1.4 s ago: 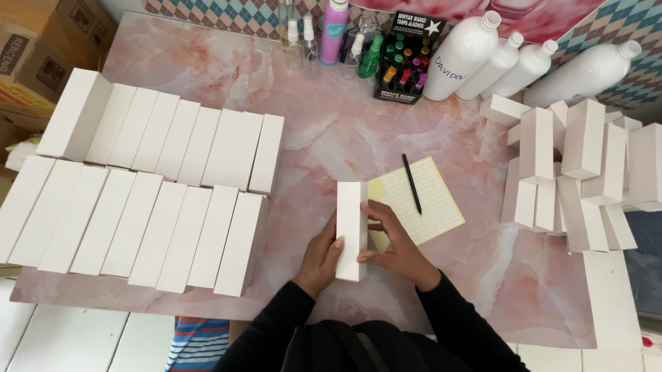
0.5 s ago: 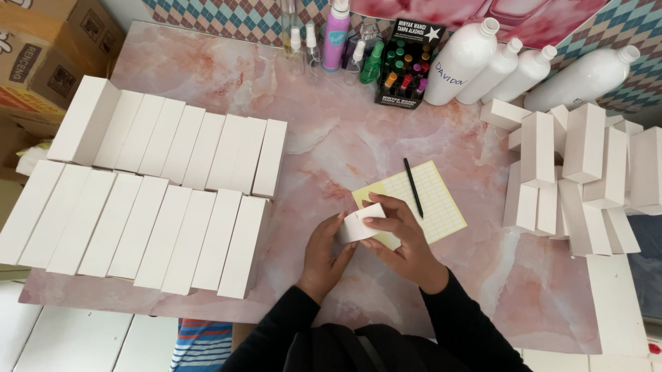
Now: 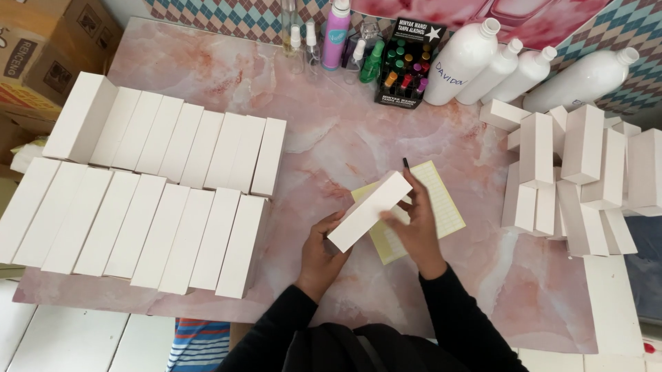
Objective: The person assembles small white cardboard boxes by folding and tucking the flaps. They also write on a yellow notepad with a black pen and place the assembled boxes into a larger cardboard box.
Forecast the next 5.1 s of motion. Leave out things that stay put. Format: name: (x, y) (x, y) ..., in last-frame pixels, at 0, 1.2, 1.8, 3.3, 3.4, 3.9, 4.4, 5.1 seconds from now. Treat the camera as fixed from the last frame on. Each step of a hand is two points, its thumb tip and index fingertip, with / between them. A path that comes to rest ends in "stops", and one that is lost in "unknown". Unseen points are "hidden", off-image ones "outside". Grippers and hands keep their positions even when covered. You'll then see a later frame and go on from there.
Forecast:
white cardboard box: (369, 212) (362, 213) (366, 212) (345, 225) (335, 221) (347, 228) (364, 217) (330, 221)
left hand: (351, 241)/(337, 224) (347, 237)/(337, 217) (360, 246)/(348, 223) (361, 247)/(344, 212) (361, 249)/(349, 217) (341, 245)/(356, 233) (351, 249)/(336, 208) (324, 230)/(313, 198)
right hand: (377, 214)/(407, 172) (345, 230)/(403, 176) (406, 188)/(398, 181) (353, 241)/(374, 201) (359, 229)/(358, 198) (360, 223)/(352, 203) (370, 213)/(387, 187) (337, 246)/(341, 206)

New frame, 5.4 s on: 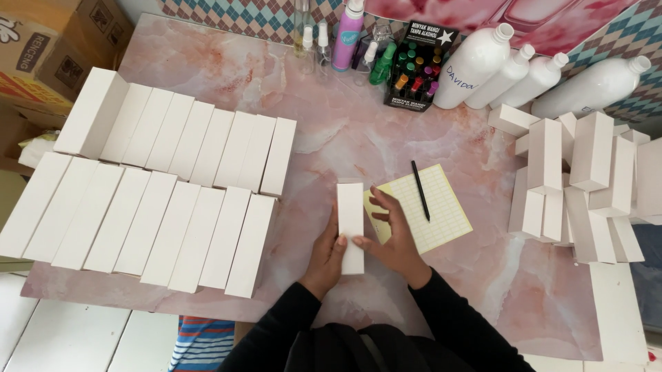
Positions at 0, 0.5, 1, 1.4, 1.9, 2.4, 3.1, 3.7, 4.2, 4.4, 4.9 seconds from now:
white cardboard box: (351, 227) (357, 230) (364, 237) (360, 219) (366, 215) (372, 216) (394, 225) (341, 257) (241, 243) (168, 175) (124, 79)
left hand: (338, 234)/(333, 201) (341, 233)/(349, 206) (368, 250)/(351, 205) (358, 244)/(346, 213) (355, 238)/(345, 211) (348, 233)/(341, 211) (370, 259)/(359, 239) (337, 312)/(314, 264) (242, 314)/(205, 254) (166, 224)/(117, 169) (128, 118)/(101, 70)
right hand: (352, 241)/(375, 190) (358, 216)/(376, 186) (365, 213)/(380, 203) (356, 237)/(376, 201) (348, 251)/(349, 222) (404, 216)/(405, 196) (418, 239)/(452, 211) (336, 303)/(366, 239) (253, 286)/(260, 220) (184, 225)/(195, 160) (119, 92)/(137, 90)

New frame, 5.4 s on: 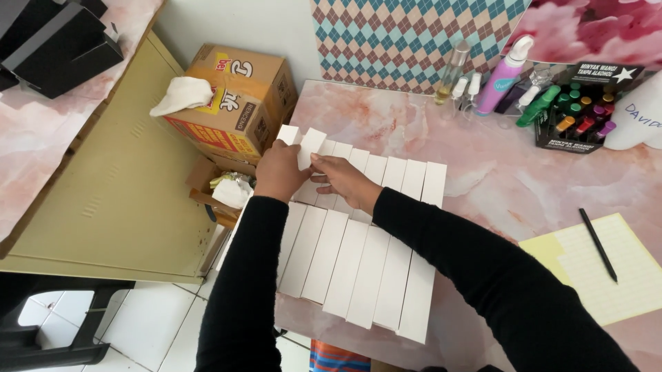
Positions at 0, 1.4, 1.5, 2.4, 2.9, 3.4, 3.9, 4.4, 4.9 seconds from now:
white cardboard box: (309, 151) (298, 166) stops
white cardboard box: outside outside outside outside outside outside outside (579, 233) (496, 265)
left hand: (310, 172)/(297, 149) (436, 269)/(480, 238) (463, 337)/(525, 286) (550, 337)/(568, 321) outside outside outside (604, 252)/(560, 215) (520, 294)/(495, 257)
right hand: (308, 152)/(308, 160) (423, 298)/(411, 261) (464, 346)/(445, 291) (543, 354)/(541, 353) (650, 318)/(632, 311) outside outside (600, 297)/(610, 287) (539, 325)/(537, 317)

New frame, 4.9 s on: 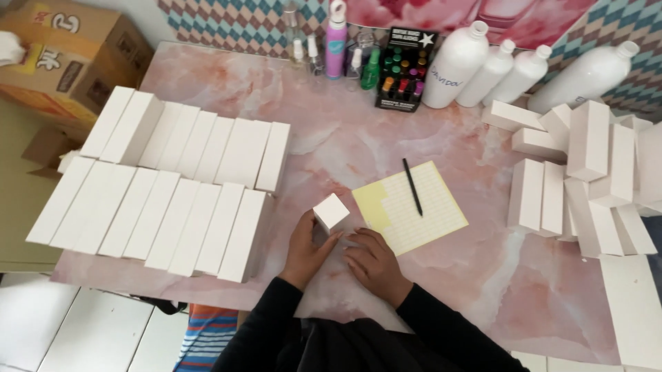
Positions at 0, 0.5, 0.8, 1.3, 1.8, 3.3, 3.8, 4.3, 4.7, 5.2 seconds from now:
white cardboard box: (331, 214) (340, 214) (339, 213) (345, 208) (345, 202) (335, 191) stops
black pen: (413, 187) (413, 187) (413, 187) (413, 187) (413, 187) (412, 186) (443, 192) (425, 206) (417, 207) (415, 207)
left hand: (340, 235)/(322, 206) (342, 236)/(329, 206) (343, 235)/(331, 206) (348, 242)/(327, 201) (344, 240)/(336, 201) (348, 232)/(323, 194) (384, 284)/(390, 253) stops
right hand: (344, 257)/(344, 251) (333, 238)/(346, 217) (325, 224)/(329, 209) (351, 205)/(380, 171) (356, 212)/(374, 186) (414, 207)/(423, 192) (419, 198)/(422, 192) (394, 188)/(407, 197) (387, 192)/(400, 202) (384, 192)/(398, 202)

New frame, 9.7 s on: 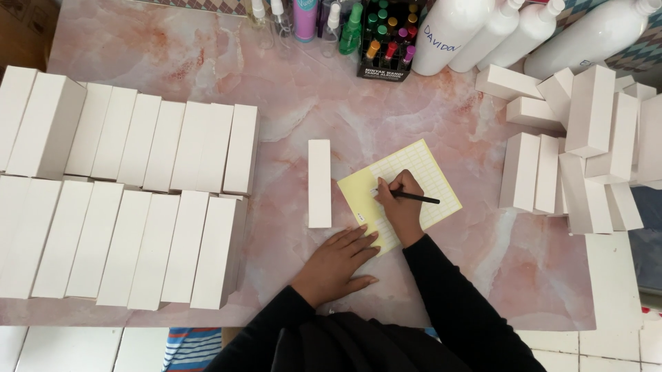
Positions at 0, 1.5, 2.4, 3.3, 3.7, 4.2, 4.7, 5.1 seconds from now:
white cardboard box: (320, 183) (320, 183) (319, 181) (333, 235) (334, 235) (330, 225) stops
black pen: (408, 195) (409, 195) (394, 175) (398, 187) stops
left hand: (378, 280)/(379, 250) (377, 281)/(378, 250) (337, 226)/(320, 187) (335, 262)/(337, 246) (339, 263)/(335, 245) (329, 273)/(322, 230) (336, 280)/(320, 224) (333, 279)/(332, 231)
right hand: (380, 178)/(391, 191) (385, 177)/(394, 190) (374, 198)/(383, 183) (330, 264)/(330, 251) (333, 262)/(335, 248) (314, 229)/(333, 175) (324, 197)/(330, 177) (331, 179)/(333, 173)

